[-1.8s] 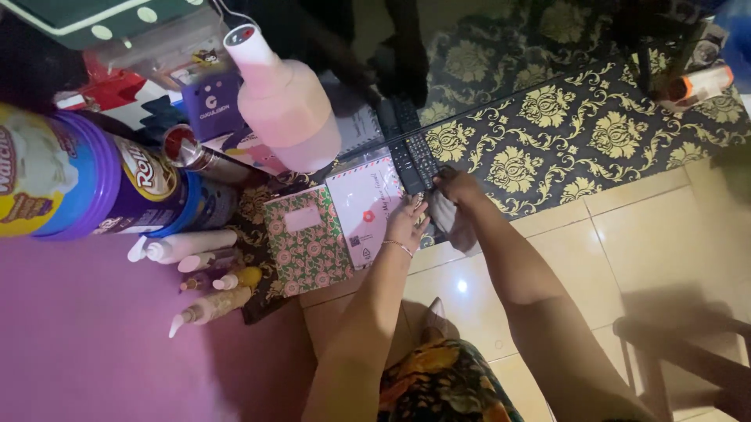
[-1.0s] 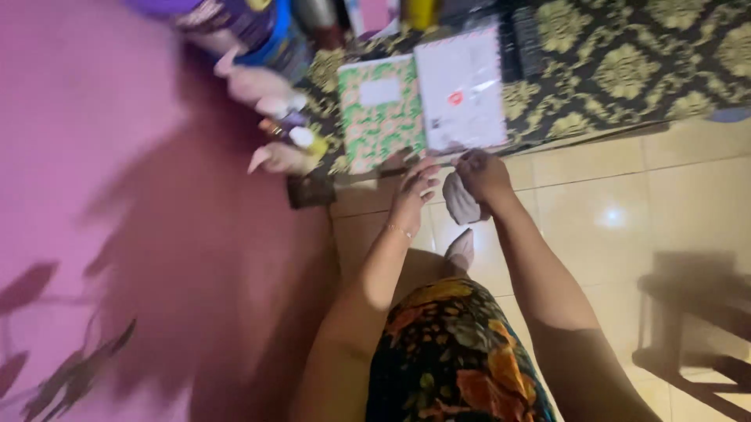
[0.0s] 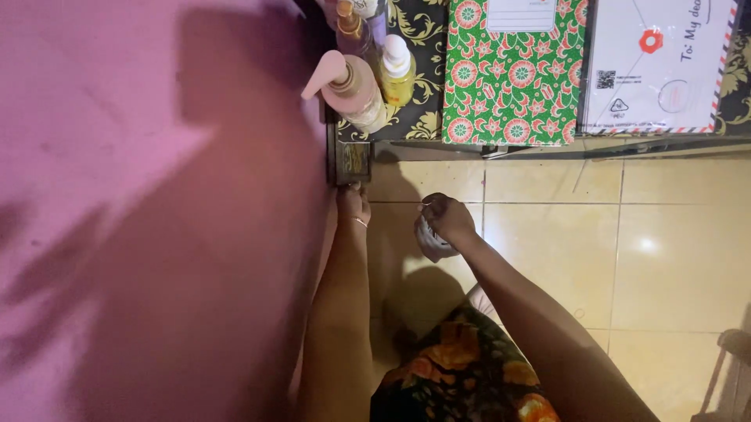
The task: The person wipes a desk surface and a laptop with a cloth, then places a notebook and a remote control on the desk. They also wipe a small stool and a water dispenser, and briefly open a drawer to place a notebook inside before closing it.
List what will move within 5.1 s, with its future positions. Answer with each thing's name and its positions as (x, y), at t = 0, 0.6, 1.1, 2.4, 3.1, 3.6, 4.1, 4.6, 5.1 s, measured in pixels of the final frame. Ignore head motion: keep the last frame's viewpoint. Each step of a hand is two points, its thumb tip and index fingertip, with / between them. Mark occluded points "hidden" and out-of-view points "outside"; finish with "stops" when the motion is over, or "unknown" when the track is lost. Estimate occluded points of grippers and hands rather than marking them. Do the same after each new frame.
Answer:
grey cleaning cloth: (432, 237) (422, 227) (402, 219) (393, 187) (452, 216) (583, 308) outside outside outside
dark flat rectangular box: (351, 163) (354, 160) (368, 165) (356, 137) hidden hidden hidden hidden hidden
left hand: (357, 180)/(349, 173) (363, 163)/(358, 163) (355, 182)/(357, 182) (352, 144)/(369, 140) (415, 198)/(416, 191) (552, 280)/(559, 261) (714, 412)/(702, 388) outside outside
right hand: (422, 208)/(425, 203) (413, 203)/(416, 197) (378, 191)/(388, 183) (368, 157)/(393, 154) (469, 179)/(462, 178) (634, 309)/(627, 269) outside outside outside

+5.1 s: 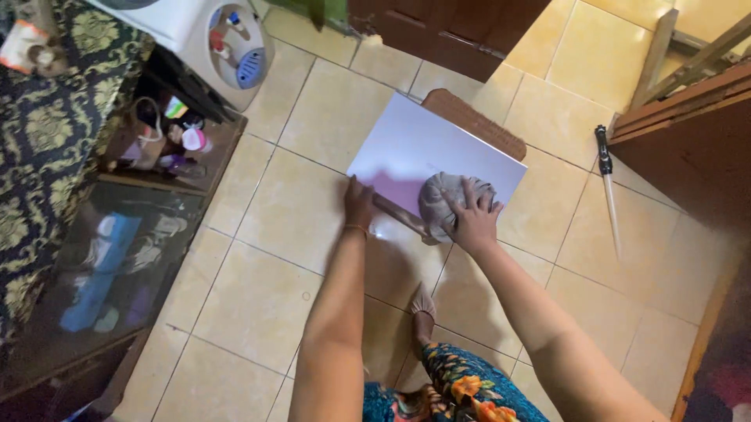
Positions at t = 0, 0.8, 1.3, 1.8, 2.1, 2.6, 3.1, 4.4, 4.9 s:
grey cleaning cloth: (452, 202) (472, 146) (478, 156) (458, 193) (406, 146) (493, 131) (506, 150) (403, 193) (513, 228)
silver laptop: (434, 166) (448, 182) (438, 178) (443, 166) (445, 173) (447, 177) (450, 177) (458, 175) (447, 183)
left hand: (372, 185)/(356, 171) (371, 182)/(360, 175) (338, 170)/(362, 170) (342, 168)/(369, 165) (345, 172)/(373, 172) (353, 176)/(372, 186) (361, 174)/(377, 177) (369, 175)/(383, 175) (384, 180)/(375, 192)
right hand: (438, 225)/(444, 193) (451, 151)/(479, 131) (467, 170)/(485, 148) (452, 208)/(462, 183) (390, 167)/(405, 141) (472, 136)/(489, 118) (496, 167)/(509, 143) (405, 216)/(412, 189) (510, 223)/(538, 214)

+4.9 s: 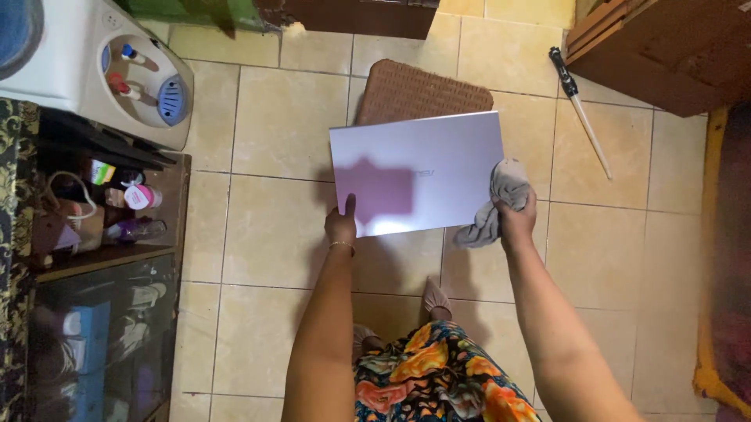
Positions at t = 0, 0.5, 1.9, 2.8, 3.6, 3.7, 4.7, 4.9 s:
grey cleaning cloth: (499, 202) (508, 207) outside (46, 382) (68, 365) (62, 370) (65, 399) (73, 400)
silver laptop: (418, 173) (390, 222) outside outside outside outside outside outside
left hand: (353, 194)/(347, 205) (326, 278)/(325, 281) outside outside outside outside outside outside
right hand: (494, 198)/(519, 179) (502, 211)/(509, 178) outside outside/(2, 360) (43, 352)/(50, 352) (34, 356)/(28, 338) outside/(5, 398) (49, 414)/outside

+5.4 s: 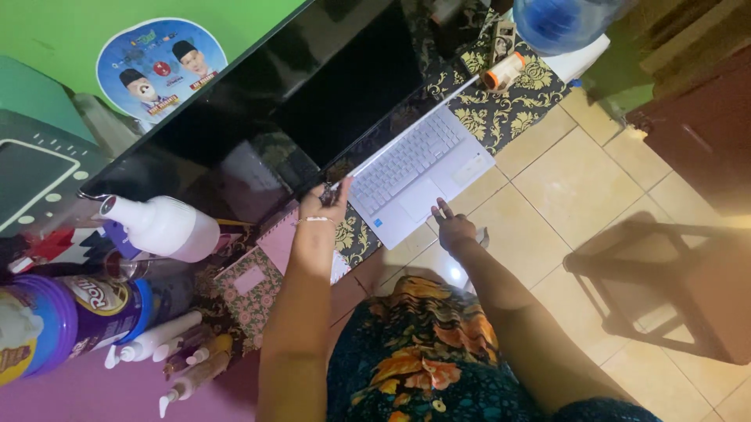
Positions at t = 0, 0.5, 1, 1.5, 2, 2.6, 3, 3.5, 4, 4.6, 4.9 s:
grey cleaning cloth: (475, 240) (478, 241) (465, 239) (460, 241) (489, 230) (524, 238) (541, 294) (648, 345) (669, 343) (642, 326) (628, 323)
silver laptop: (413, 164) (407, 155) (407, 155) (399, 161) (391, 154) stops
brown woven plastic stool: (671, 287) (671, 287) (671, 287) (671, 287) (671, 287) (671, 287) (671, 287) (671, 287) (671, 287) (699, 280) (667, 269)
left hand: (325, 183)/(335, 175) (306, 168)/(309, 151) (309, 173)/(318, 156) (326, 180)/(325, 174) (450, 229)/(445, 209) (508, 245)/(494, 222) (535, 302)/(523, 272) (601, 324)/(574, 308) (670, 332)/(664, 321) (643, 317)/(633, 306) (628, 313)/(617, 300)
right hand: (448, 229)/(434, 207) (448, 232)/(435, 207) (442, 240)/(432, 209) (455, 250)/(445, 229) (494, 218)/(506, 209) (567, 232)/(568, 229) (590, 291)/(582, 273) (666, 345)/(668, 317) (721, 335)/(712, 317) (724, 325)/outside (688, 317)/outside

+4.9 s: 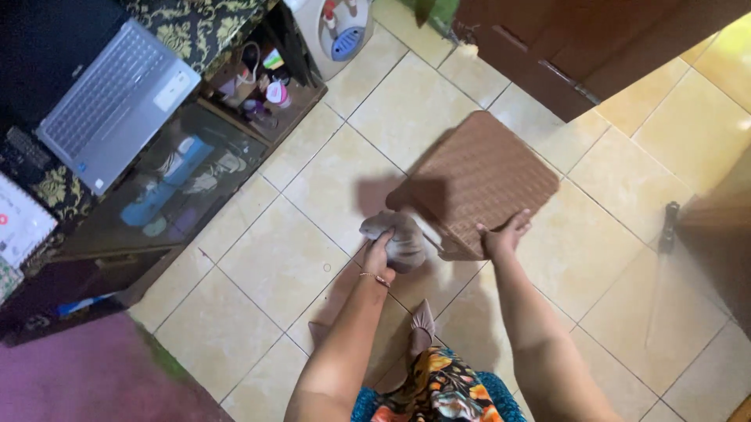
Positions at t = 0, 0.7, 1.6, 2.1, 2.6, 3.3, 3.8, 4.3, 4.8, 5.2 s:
grey cleaning cloth: (398, 239) (263, 289) (238, 234) (211, 216) (265, 237) (281, 205) (268, 237) (239, 267) (263, 245) (281, 230)
brown woven plastic stool: (481, 184) (304, 218) (288, 224) (290, 226) (289, 224) (286, 228) (288, 230) (285, 229) (292, 226) (285, 222)
left hand: (392, 228)/(390, 218) (254, 283)/(252, 268) (224, 286)/(210, 270) (228, 285)/(211, 266) (227, 282)/(205, 262) (226, 287)/(204, 265) (228, 288)/(208, 267) (224, 287)/(204, 266) (236, 279)/(214, 263) (232, 277)/(217, 262)
right hand: (479, 225)/(535, 212) (313, 259)/(337, 214) (239, 255)/(221, 229) (220, 237)/(206, 211) (267, 259)/(258, 231) (268, 216)/(270, 187) (264, 257)/(261, 226) (250, 287)/(217, 271) (257, 270)/(232, 247) (264, 252)/(289, 218)

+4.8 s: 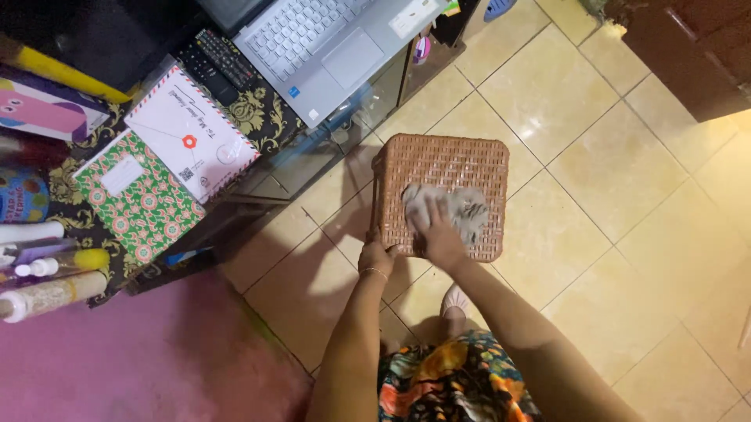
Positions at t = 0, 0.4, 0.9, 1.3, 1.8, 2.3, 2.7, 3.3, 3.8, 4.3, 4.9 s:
grey cleaning cloth: (446, 212) (476, 198) (462, 160) (440, 187) (418, 215) (405, 160) (435, 106) (437, 143) (445, 200) (499, 190) (548, 160)
brown woven plastic stool: (442, 197) (440, 191) (417, 169) (419, 178) (411, 172) (412, 171) (411, 178) (415, 179) (411, 174) (449, 166) (478, 146)
left hand: (400, 246)/(376, 226) (400, 243)/(380, 226) (407, 236)/(401, 240) (396, 240)/(377, 222) (388, 234)/(375, 226) (388, 236)/(375, 227) (393, 236)/(382, 229) (395, 236)/(382, 231) (389, 225)/(362, 220) (478, 212)/(452, 209) (540, 150)/(532, 147)
right hand: (433, 239)/(411, 211) (449, 221)/(486, 186) (445, 191)/(451, 152) (440, 220)/(425, 188) (433, 238)/(408, 220) (399, 193)/(384, 160) (418, 131)/(419, 97) (421, 172)/(417, 144) (457, 218)/(430, 201) (518, 205)/(496, 193) (555, 144)/(538, 130)

